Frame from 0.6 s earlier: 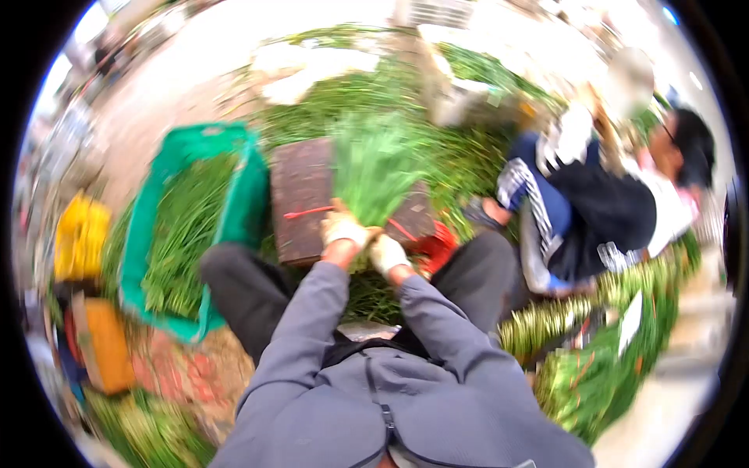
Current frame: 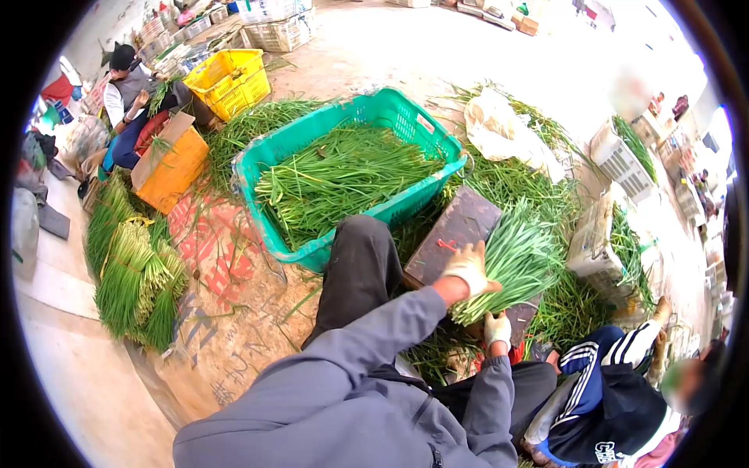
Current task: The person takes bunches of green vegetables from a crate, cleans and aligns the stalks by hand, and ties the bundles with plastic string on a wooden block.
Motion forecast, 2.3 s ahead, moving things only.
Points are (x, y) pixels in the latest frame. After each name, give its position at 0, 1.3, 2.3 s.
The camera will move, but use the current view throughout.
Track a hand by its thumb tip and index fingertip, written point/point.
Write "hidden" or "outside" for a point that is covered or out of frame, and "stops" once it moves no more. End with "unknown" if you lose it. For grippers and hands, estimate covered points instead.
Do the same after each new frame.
bunch of loose green vegetable stalks: hidden (292, 161) (307, 151)
left hand: (496, 287)/(477, 240) (286, 167)/(292, 174) (318, 192)/(325, 194)
right hand: (488, 312)/(493, 315) (295, 175)/(305, 187) (303, 175)/(298, 175)

